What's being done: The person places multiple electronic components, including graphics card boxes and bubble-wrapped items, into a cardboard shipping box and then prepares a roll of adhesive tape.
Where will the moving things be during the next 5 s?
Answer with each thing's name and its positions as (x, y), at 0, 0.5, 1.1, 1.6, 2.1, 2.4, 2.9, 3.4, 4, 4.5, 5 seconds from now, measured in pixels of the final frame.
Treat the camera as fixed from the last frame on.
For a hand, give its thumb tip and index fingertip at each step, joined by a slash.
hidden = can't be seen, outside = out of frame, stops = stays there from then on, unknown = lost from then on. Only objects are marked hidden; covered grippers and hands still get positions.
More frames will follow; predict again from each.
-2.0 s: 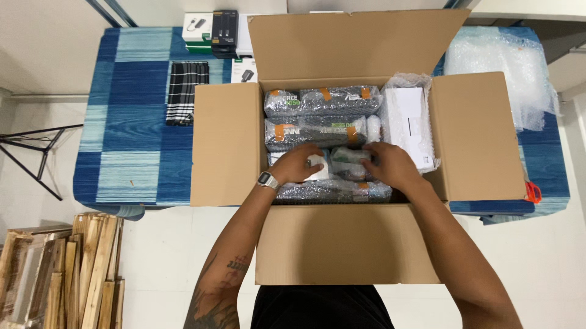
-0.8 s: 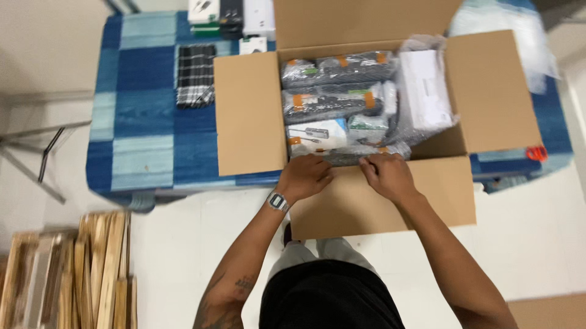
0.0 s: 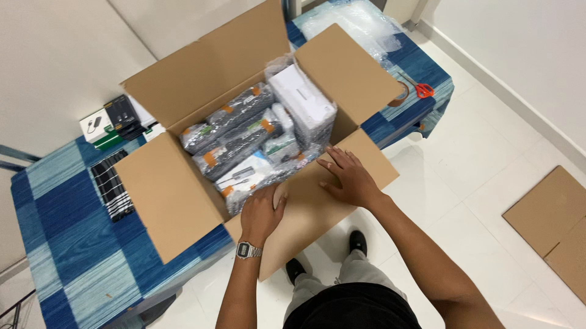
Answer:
brown packing tape roll: (399, 94) (399, 94) (393, 94) (387, 112) (378, 125) (421, 98) (468, 87) (389, 109) (349, 128) (363, 110) (364, 105)
left hand: (285, 197)/(279, 184) (344, 160)/(334, 149) (434, 174)/(432, 169) (434, 188)/(430, 186) (418, 190)/(413, 189) (455, 147)/(437, 127) (470, 117)/(442, 72) (404, 148)/(356, 88) (366, 161)/(327, 104) (376, 143)/(346, 91) (373, 128)/(357, 87)
right hand: (321, 183)/(318, 161) (396, 135)/(394, 130) (389, 115)/(391, 102) (386, 127)/(387, 122) (381, 131)/(381, 130) (426, 120)/(427, 110) (474, 126)/(486, 112) (398, 144)/(399, 132) (372, 154)/(382, 124) (382, 133)/(388, 123) (383, 128)/(395, 123)

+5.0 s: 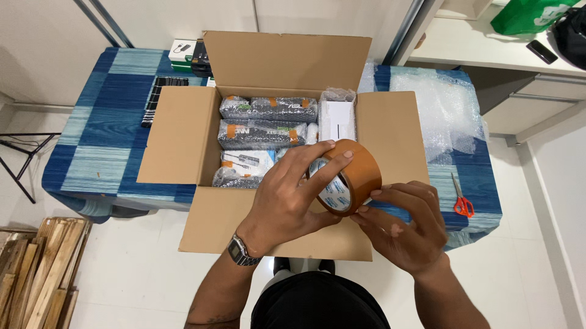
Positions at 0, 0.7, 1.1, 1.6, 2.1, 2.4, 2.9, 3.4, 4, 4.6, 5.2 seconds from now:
brown packing tape roll: (344, 177) (350, 166) (349, 167) (355, 166) (354, 164) (352, 167) (349, 170) stops
left hand: (350, 202)/(346, 158) (352, 184)/(357, 143) (350, 183)/(358, 146) (357, 178)/(366, 145) (355, 175)/(366, 143) (342, 193)/(364, 145) (339, 198)/(359, 148) (340, 205)/(356, 150) (343, 207)/(356, 151) (345, 199)/(359, 144) (348, 202)/(356, 147)
right hand: (355, 209)/(363, 212) (369, 191)/(375, 191) (372, 187)/(372, 193) (376, 192)/(377, 193) (378, 185)/(376, 192) (366, 188)/(370, 185) (366, 185)/(371, 184) (366, 189)/(370, 190) (366, 187)/(371, 189) (372, 177)/(372, 182) (373, 178)/(371, 181)

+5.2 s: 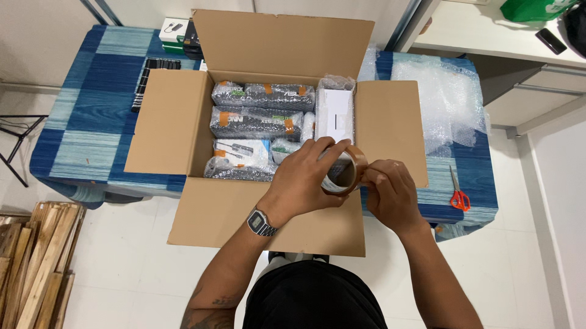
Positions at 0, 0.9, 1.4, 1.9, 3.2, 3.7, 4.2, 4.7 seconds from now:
brown packing tape roll: (342, 170) (348, 196) (369, 196) (381, 195) (357, 185) (338, 197) (329, 192) (313, 193)
left hand: (340, 199)/(350, 143) (338, 234)/(350, 162) (352, 210)/(357, 189) (347, 198)/(352, 197) (353, 188)/(353, 185) (342, 224)/(350, 173) (334, 219)/(342, 170) (325, 221)/(334, 174)
right hand: (366, 175)/(364, 177) (357, 199)/(368, 168) (383, 177)/(384, 175) (390, 180)/(391, 181) (358, 188)/(358, 183) (358, 187)/(357, 188) (353, 188)/(355, 190) (345, 191)/(346, 196)

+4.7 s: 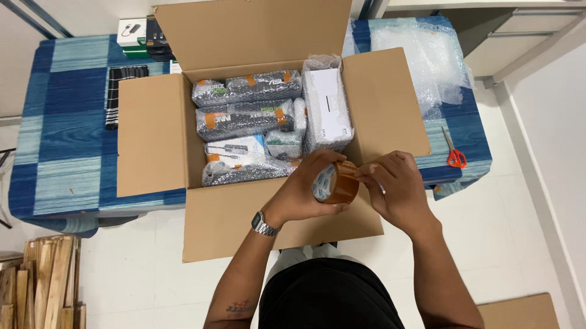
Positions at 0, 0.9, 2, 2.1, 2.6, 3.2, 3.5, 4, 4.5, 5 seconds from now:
brown packing tape roll: (335, 183) (380, 200) (422, 163) (420, 165) (412, 164) stops
left hand: (347, 207)/(347, 158) (385, 230)/(389, 174) (421, 176)/(411, 150) (418, 177)/(409, 150) (411, 176)/(396, 154) (299, 240)/(295, 240) (258, 246)/(255, 243) (197, 282)/(198, 278) (133, 233)/(135, 232) (74, 206)/(80, 204)
right hand: (360, 173)/(362, 178) (406, 197)/(408, 197) (419, 171)/(419, 170) (416, 171)/(416, 169) (413, 171)/(413, 169) (395, 184)/(398, 177) (339, 198)/(338, 188) (294, 256)/(297, 250) (206, 232)/(207, 232) (169, 203)/(171, 201)

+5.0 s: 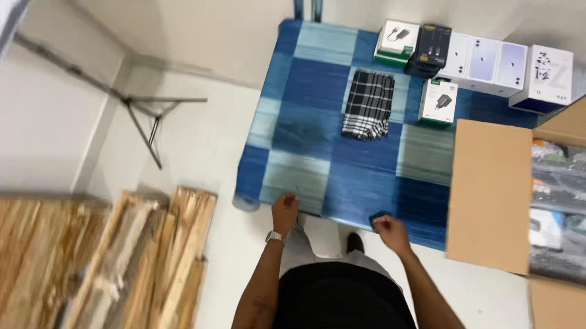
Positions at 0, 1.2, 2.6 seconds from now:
black and white plaid cloth: (368, 105) (282, 189) outside
left hand: (295, 198)/(295, 195) (275, 171)/(266, 147) (440, 245)/(433, 230)
right hand: (375, 222)/(373, 220) (288, 212)/(288, 199) (503, 321)/(497, 315)

